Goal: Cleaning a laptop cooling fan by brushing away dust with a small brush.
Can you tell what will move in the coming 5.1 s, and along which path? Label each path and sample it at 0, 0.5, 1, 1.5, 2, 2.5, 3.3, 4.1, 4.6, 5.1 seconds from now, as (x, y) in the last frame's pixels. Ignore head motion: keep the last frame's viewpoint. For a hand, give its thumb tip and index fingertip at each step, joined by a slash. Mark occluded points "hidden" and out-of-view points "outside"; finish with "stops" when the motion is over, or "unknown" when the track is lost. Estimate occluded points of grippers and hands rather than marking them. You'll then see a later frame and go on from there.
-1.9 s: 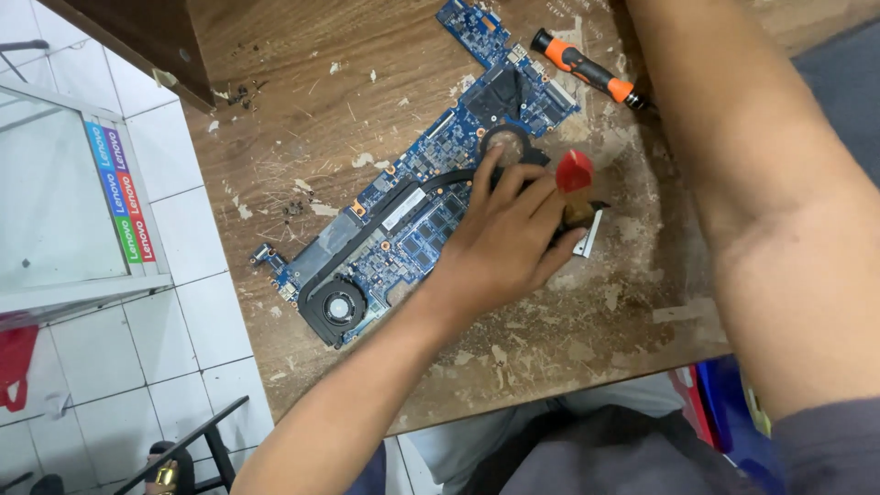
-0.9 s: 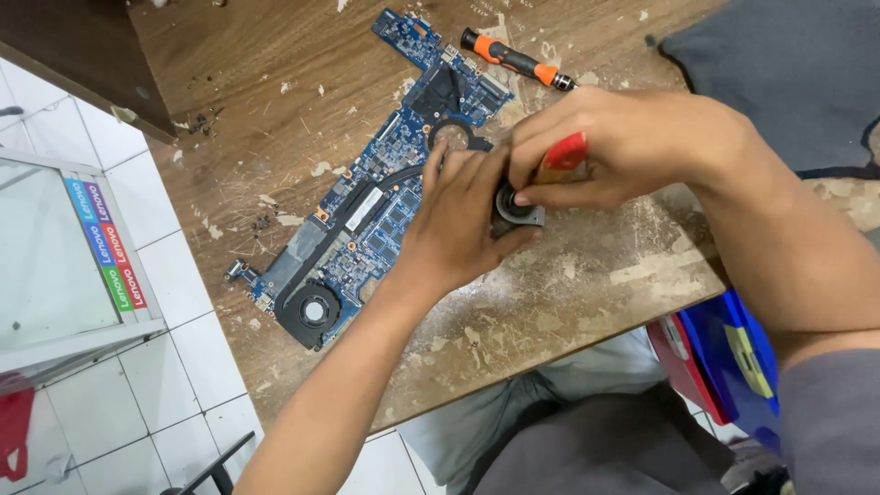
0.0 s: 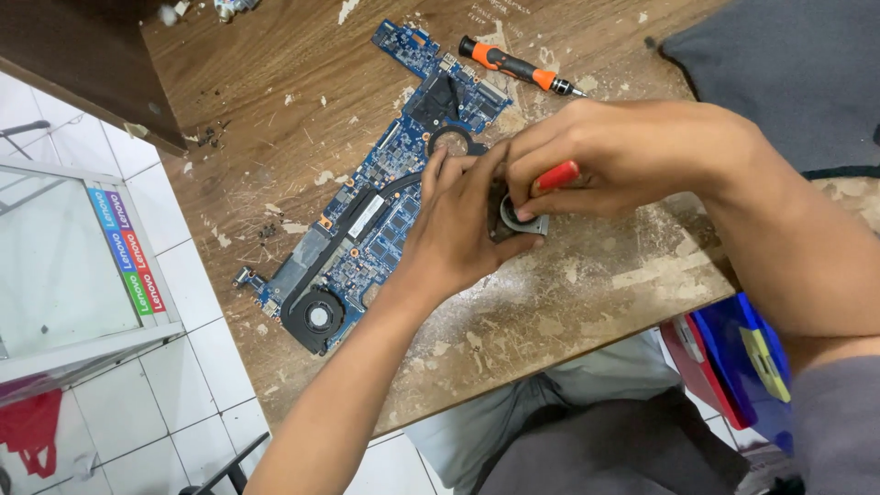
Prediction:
left hand: (543, 247)/(511, 141) (543, 247)/(517, 144) (544, 251)/(517, 144) (547, 252)/(522, 183) (543, 251)/(527, 166) (544, 249)/(523, 173) (539, 243)/(518, 182) (533, 238)/(523, 156) (534, 234)/(517, 161) (533, 234)/(517, 173)
right hand: (524, 215)/(531, 216) (529, 226)/(538, 224) (528, 226)/(534, 228) (519, 220)/(518, 218) (525, 234)/(524, 233) (519, 231)/(518, 231) (517, 221)/(522, 226) (534, 220)/(539, 215) (524, 223)/(524, 220) (524, 224)/(528, 223)

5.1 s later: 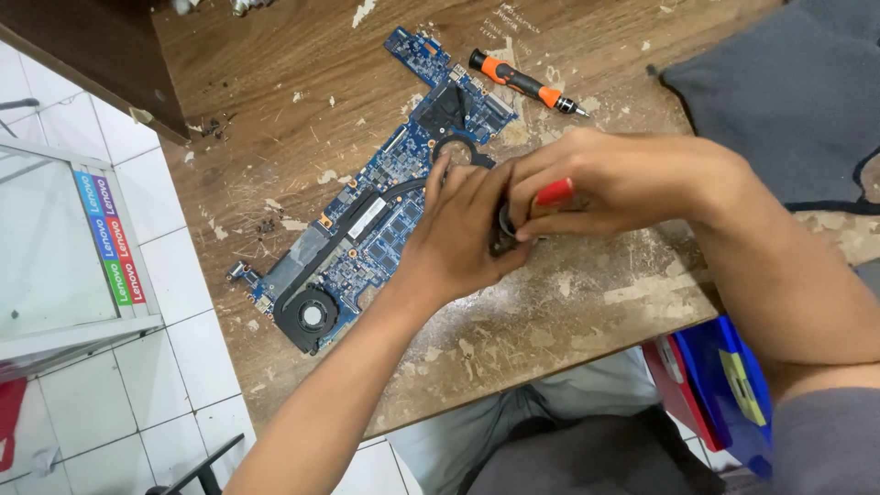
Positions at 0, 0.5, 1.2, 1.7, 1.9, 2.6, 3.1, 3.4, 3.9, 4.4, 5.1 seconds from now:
small wooden brush with red handle tip: (547, 202) (543, 208) (558, 205) (562, 206) (573, 200) (558, 206) (530, 215) (530, 207) (539, 204) (523, 189) (524, 161)
left hand: (530, 245)/(518, 184) (530, 249)/(523, 166) (528, 251)/(522, 165) (536, 250)/(523, 161) (533, 249)/(524, 162) (537, 243)/(526, 162) (535, 246)/(518, 154) (534, 246)/(515, 150) (539, 249)/(514, 152) (537, 244)/(504, 157) (535, 246)/(502, 137)
right hand: (525, 234)/(528, 234) (518, 240)/(524, 240) (534, 240)/(546, 240) (545, 241)/(558, 239) (552, 242)/(570, 239) (533, 240)/(547, 239) (505, 242)/(512, 234) (510, 243)/(535, 228) (524, 237)/(528, 224) (503, 208)/(531, 190) (503, 190)/(527, 182)

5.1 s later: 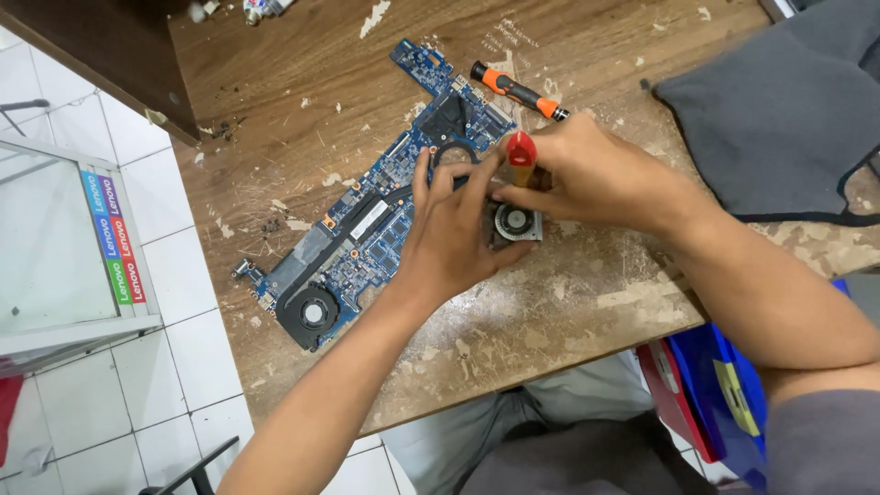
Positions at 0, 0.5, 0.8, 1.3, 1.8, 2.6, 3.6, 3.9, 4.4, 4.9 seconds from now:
small wooden brush with red handle tip: (521, 166) (516, 189) (526, 187) (530, 167) (516, 201) (518, 180) (530, 214) (546, 213) stops
small silver and black laptop cooling fan: (517, 220) (515, 224) (516, 220) (518, 217) (497, 229) (517, 219) (504, 222) (513, 216) stops
right hand: (500, 193)/(524, 186) (495, 219)/(503, 201) (501, 218)/(503, 196) (515, 195)/(523, 192) (499, 226)/(500, 215) (502, 204)/(501, 195) (520, 235)/(525, 250) (533, 235)/(534, 253) stops

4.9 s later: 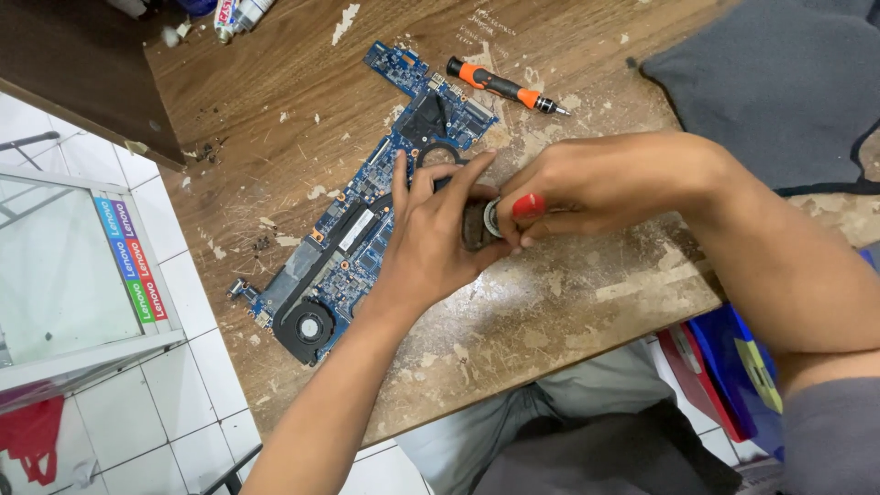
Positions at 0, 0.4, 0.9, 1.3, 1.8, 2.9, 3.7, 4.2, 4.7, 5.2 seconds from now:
small wooden brush with red handle tip: (527, 213) (530, 206) (527, 206) (503, 212) (495, 173) (532, 194) (519, 205) (538, 184) (549, 178) (615, 118)
left hand: (509, 249)/(492, 149) (510, 250)/(493, 151) (512, 252)/(494, 149) (511, 249)/(490, 149) (515, 249)/(480, 143) (514, 247)/(485, 145) (515, 248)/(483, 146) (513, 249)/(485, 146) (513, 244)/(484, 148) (482, 230)/(484, 154)
right hand: (517, 242)/(520, 254) (514, 244)/(533, 249) (514, 240)/(528, 247) (499, 248)/(510, 242) (480, 208)/(492, 194) (516, 240)/(537, 222) (495, 239)/(501, 228) (522, 232)/(535, 217) (507, 203)/(522, 191) (521, 140)/(564, 146)

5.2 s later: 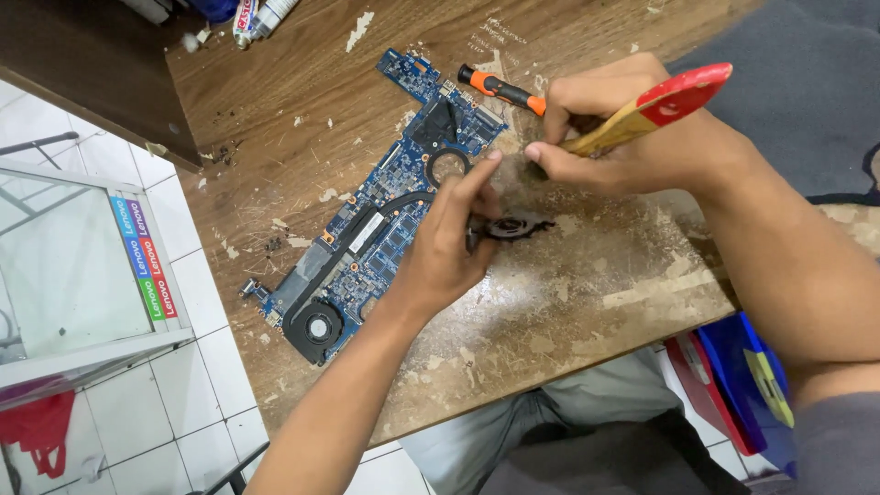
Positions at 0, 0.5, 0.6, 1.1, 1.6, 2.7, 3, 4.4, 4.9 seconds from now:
small wooden brush with red handle tip: (622, 128) (597, 154) (593, 161) (556, 198) (533, 207) (566, 182) (571, 175) (552, 190) (560, 191)
left hand: (490, 235)/(493, 162) (495, 269)/(524, 184) (501, 274)/(521, 183) (526, 268)/(507, 167) (531, 266)/(498, 157) (533, 262)/(499, 161) (516, 254)/(501, 194) (534, 255)/(500, 212) (537, 258)/(492, 222)
right hand: (529, 148)/(571, 154) (530, 194)/(568, 186) (532, 204)/(566, 193) (520, 240)/(540, 237) (496, 236)/(504, 224) (540, 223)/(574, 215) (528, 212)/(567, 196) (516, 223)/(529, 212) (518, 239)/(528, 233)

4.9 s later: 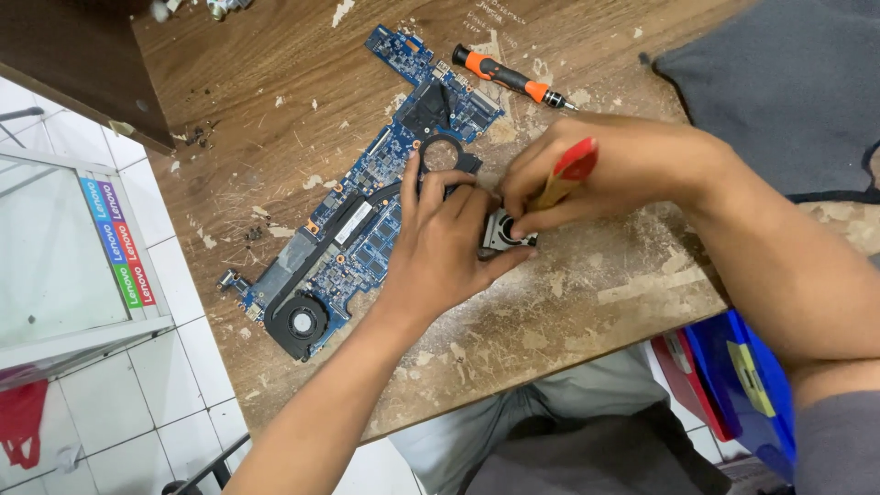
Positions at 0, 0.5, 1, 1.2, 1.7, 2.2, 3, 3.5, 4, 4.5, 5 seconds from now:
small wooden brush with red handle tip: (561, 183) (548, 188) (538, 191) (555, 177) (559, 156) (536, 174) (536, 198) (546, 196) (564, 154) (528, 178) (537, 180)
small silver and black laptop cooling fan: (510, 230) (510, 231) (509, 235) (509, 228) (503, 229) (509, 226) (489, 221) (495, 223) (503, 200) (494, 214) (500, 208)
left hand: (534, 253)/(487, 214) (535, 252)/(484, 210) (537, 257)/(482, 209) (537, 257)/(482, 207) (491, 262)/(486, 195) (502, 257)/(483, 199) (506, 258)/(483, 198) (506, 253)/(487, 195) (497, 246)/(481, 205) (501, 235)/(485, 192) (518, 245)/(477, 198)
right hand: (515, 233)/(526, 227) (504, 217)/(509, 203) (491, 230)/(508, 218) (494, 217)/(514, 201) (505, 225)/(509, 207) (486, 235)/(497, 221) (490, 252)/(514, 245) (502, 241)/(520, 231) (503, 176)/(536, 169) (492, 215)/(494, 204) (504, 206)/(505, 204)

